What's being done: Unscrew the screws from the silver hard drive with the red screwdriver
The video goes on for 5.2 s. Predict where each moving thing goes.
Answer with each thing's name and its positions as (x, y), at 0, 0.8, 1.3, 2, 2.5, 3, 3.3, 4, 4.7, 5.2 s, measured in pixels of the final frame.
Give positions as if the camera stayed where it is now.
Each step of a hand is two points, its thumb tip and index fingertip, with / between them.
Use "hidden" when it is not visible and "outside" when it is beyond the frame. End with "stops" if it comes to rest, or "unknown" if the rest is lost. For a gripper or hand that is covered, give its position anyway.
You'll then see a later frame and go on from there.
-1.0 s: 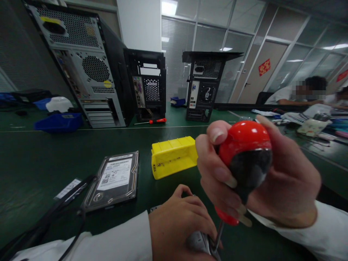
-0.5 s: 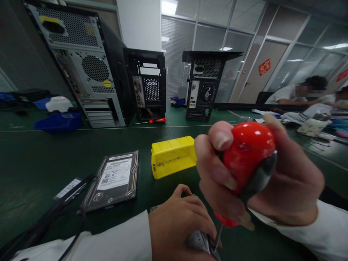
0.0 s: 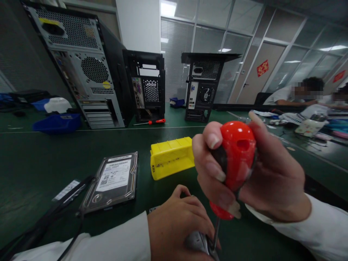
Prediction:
red and black screwdriver: (231, 170) hidden hidden (231, 162) (222, 151) (225, 148) (228, 146) (233, 147) (237, 148) (240, 149)
yellow plastic bin: (172, 157) (172, 157) (172, 157) (172, 157) (172, 157) (172, 157) (182, 149) stops
left hand: outside/(217, 254) outside/(218, 251) (213, 251)/(222, 223) (188, 233)/(214, 205) (189, 230)/(214, 202) (164, 160)/(164, 136) (161, 158)/(165, 141) (211, 228)/(215, 200) (214, 243)/(218, 225) (214, 240)/(217, 222)

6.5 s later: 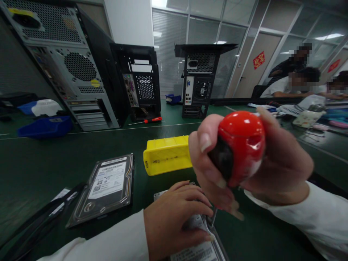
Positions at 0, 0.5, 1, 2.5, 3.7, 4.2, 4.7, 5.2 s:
small screw: (123, 242) (123, 242) (123, 242) (144, 190) (151, 191) (156, 194) stops
left hand: (215, 244)/(218, 221) (206, 225)/(212, 207) (97, 250)/(111, 245) (143, 192)/(146, 188) (146, 192)/(154, 187) (153, 192)/(156, 192) (152, 190)/(156, 193) (151, 194)/(158, 194)

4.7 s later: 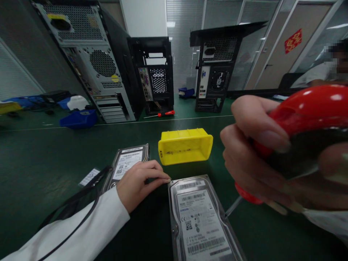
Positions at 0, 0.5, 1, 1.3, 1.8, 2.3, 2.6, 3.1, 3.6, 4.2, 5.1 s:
red and black screwdriver: hidden hidden (253, 137) hidden hidden (279, 77) (185, 97) (166, 116) (171, 114) (173, 112) (169, 118)

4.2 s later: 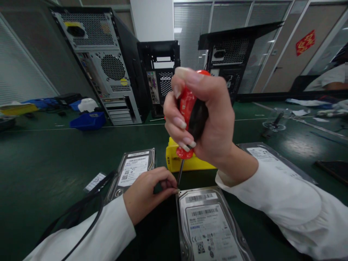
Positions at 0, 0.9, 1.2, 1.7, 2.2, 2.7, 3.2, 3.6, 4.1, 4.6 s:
red and black screwdriver: (192, 117) (187, 124) (188, 124) (187, 125) (188, 126) (188, 126) (185, 128) (189, 124) stops
left hand: (175, 190)/(175, 190) (175, 193)/(174, 192) (175, 192)/(176, 192) (174, 191)/(177, 185) (172, 191)/(177, 181) (175, 193)/(177, 181) (174, 195)/(178, 184) (172, 194)/(179, 186) (171, 194)/(180, 184) (171, 194)/(181, 183)
right hand: (178, 80)/(189, 97) (171, 86)/(178, 107) (172, 90)/(181, 107) (169, 89)/(180, 108) (171, 89)/(182, 108) (171, 90)/(183, 107) (167, 93)/(176, 108) (177, 85)/(184, 107) (172, 89)/(181, 110) (173, 87)/(183, 111)

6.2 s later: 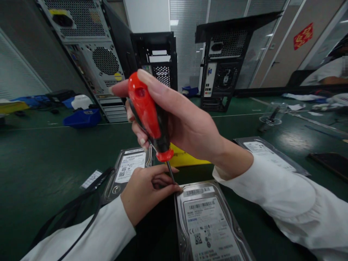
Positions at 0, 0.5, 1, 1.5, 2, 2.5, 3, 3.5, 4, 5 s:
red and black screwdriver: (152, 122) (158, 119) (163, 118) (157, 117) (165, 116) (168, 118) (159, 113) (160, 116) hidden hidden
left hand: (180, 186)/(178, 174) (179, 187)/(179, 170) (175, 191)/(182, 182) (173, 192)/(183, 175) (177, 189)/(182, 171) (175, 189)/(182, 174) (174, 187)/(182, 173) (174, 187)/(182, 181) (172, 189)/(184, 174) (173, 188)/(183, 171)
right hand: (143, 81)/(123, 95) (154, 74)/(125, 86) unknown

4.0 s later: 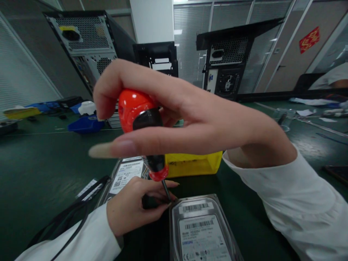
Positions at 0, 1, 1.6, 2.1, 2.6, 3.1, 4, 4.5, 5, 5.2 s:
red and black screwdriver: hidden hidden hidden hidden hidden (161, 138) (155, 134) (167, 134) (160, 131) (167, 129)

